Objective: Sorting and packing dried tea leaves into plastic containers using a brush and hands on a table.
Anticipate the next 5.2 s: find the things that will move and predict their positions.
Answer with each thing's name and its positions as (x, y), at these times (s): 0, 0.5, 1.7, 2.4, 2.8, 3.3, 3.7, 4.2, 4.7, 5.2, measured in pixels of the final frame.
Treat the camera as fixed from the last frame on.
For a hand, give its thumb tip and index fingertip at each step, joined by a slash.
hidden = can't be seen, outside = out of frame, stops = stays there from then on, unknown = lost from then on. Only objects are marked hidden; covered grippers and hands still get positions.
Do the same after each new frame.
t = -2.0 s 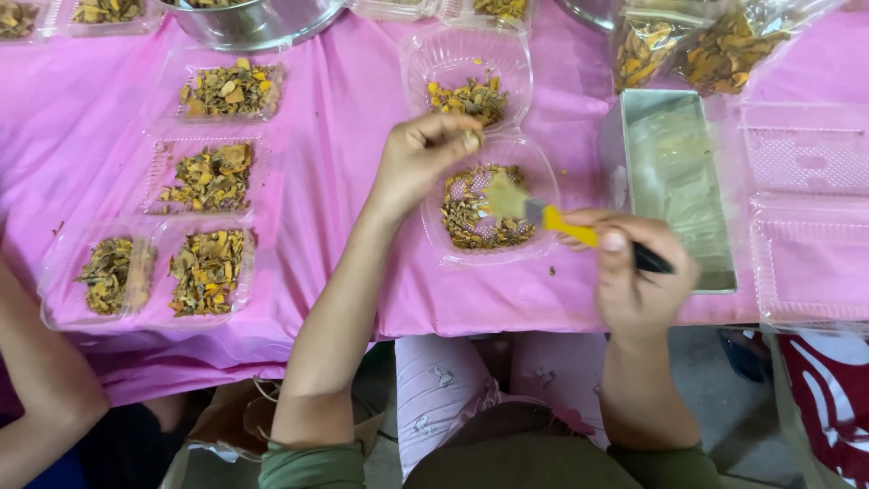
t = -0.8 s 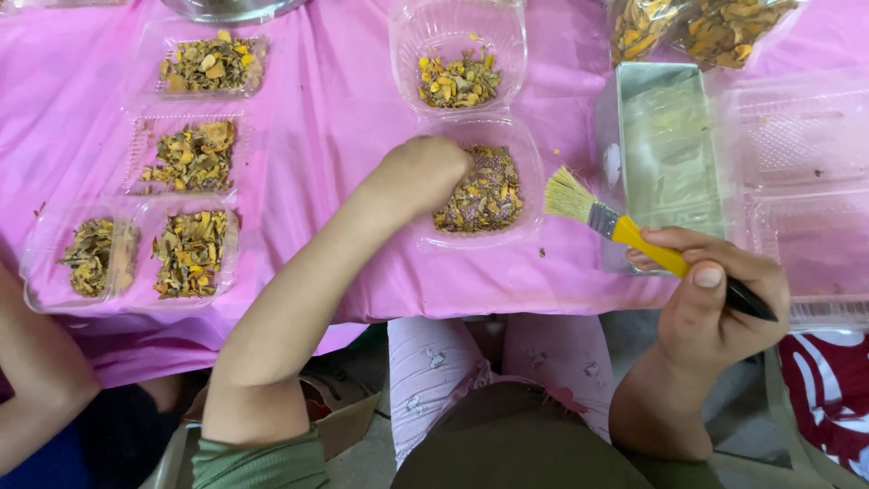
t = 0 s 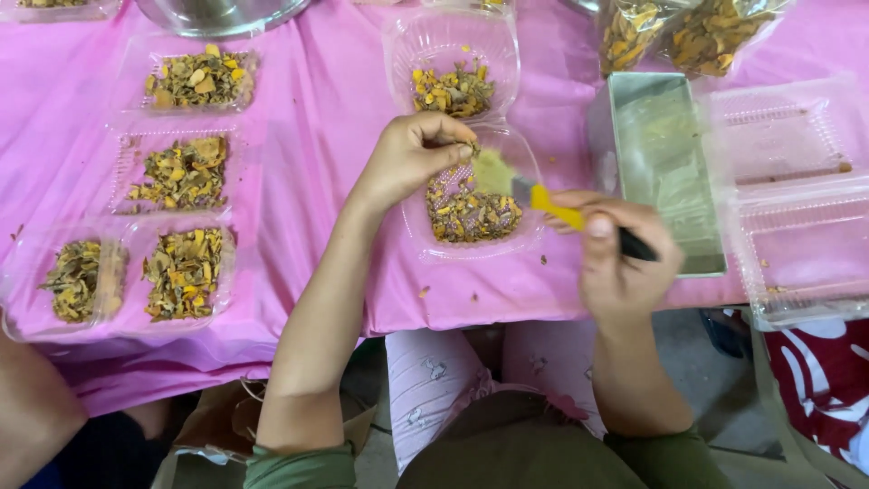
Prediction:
yellow and black handled paintbrush: (554, 204) (538, 209) (631, 250) (593, 229) (571, 197) (546, 192) (517, 209) (500, 205) (606, 235) (641, 243)
small dried tea leaf piece: hidden hidden hidden (484, 170) (468, 146) (468, 151) hidden hidden hidden hidden
left hand: (472, 154)/(477, 138) (472, 155)/(476, 138) (477, 159)/(466, 114) (472, 176)/(488, 186) (467, 147)/(479, 141) (468, 157)/(484, 128) (459, 167)/(479, 107) (448, 159)/(472, 103) (425, 50)/(447, 31) (510, 232)/(509, 162)
right hand: (592, 218)/(580, 218) (570, 217)/(561, 218) (697, 280)/(673, 257) (642, 248)/(630, 238) (620, 208)/(610, 195) (578, 214)/(570, 212) (553, 213)/(547, 213) (531, 223)/(528, 222) (659, 261)/(648, 243) (709, 273)/(695, 251)

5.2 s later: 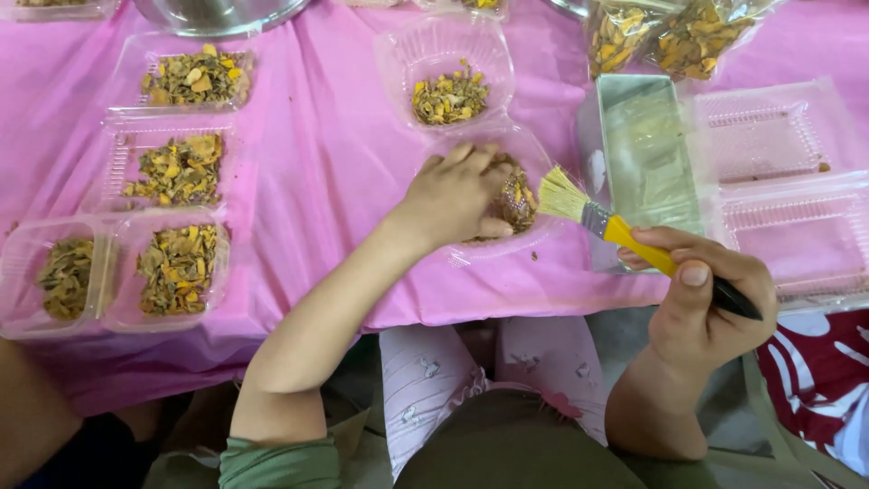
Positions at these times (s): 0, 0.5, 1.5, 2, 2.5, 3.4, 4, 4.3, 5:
yellow and black handled paintbrush: (633, 238) (635, 239) (630, 250) (632, 256) (614, 258) (550, 217) (561, 218) (569, 206) (526, 226)
small dried tea leaf piece: hidden hidden hidden hidden hidden (480, 172) (477, 169) (478, 164) (468, 156)
left hand: (506, 232)/(505, 163) (475, 198)/(499, 202) (484, 255)/(513, 204) (451, 205)/(474, 202) (453, 202)/(468, 209) (482, 186)/(500, 154) (476, 176)/(491, 133) (473, 173)/(485, 131) (460, 163)/(474, 124)
right hand: (697, 265)/(684, 245) (701, 264)/(688, 254) (691, 270)/(681, 265) (694, 276)/(685, 270) (672, 271)/(659, 269) (591, 225)/(581, 227) (598, 238)/(586, 237) (599, 232)/(590, 224) (555, 226)/(551, 228)

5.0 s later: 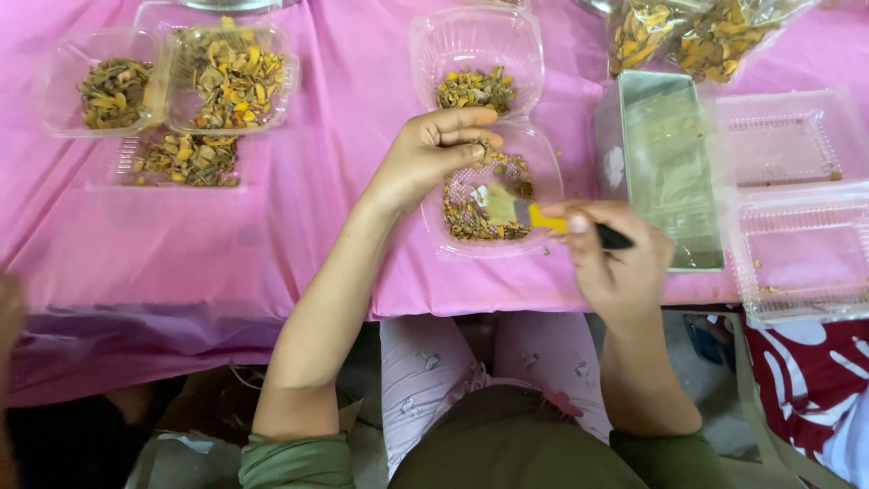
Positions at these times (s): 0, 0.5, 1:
yellow and black handled paintbrush: (547, 219) (626, 217) (668, 244)
left hand: (478, 154)/(495, 115) (469, 70)/(492, 37) (467, 221)/(497, 191)
right hand: (578, 219)/(572, 222) (688, 244)/(674, 227) (746, 272)/(727, 256)

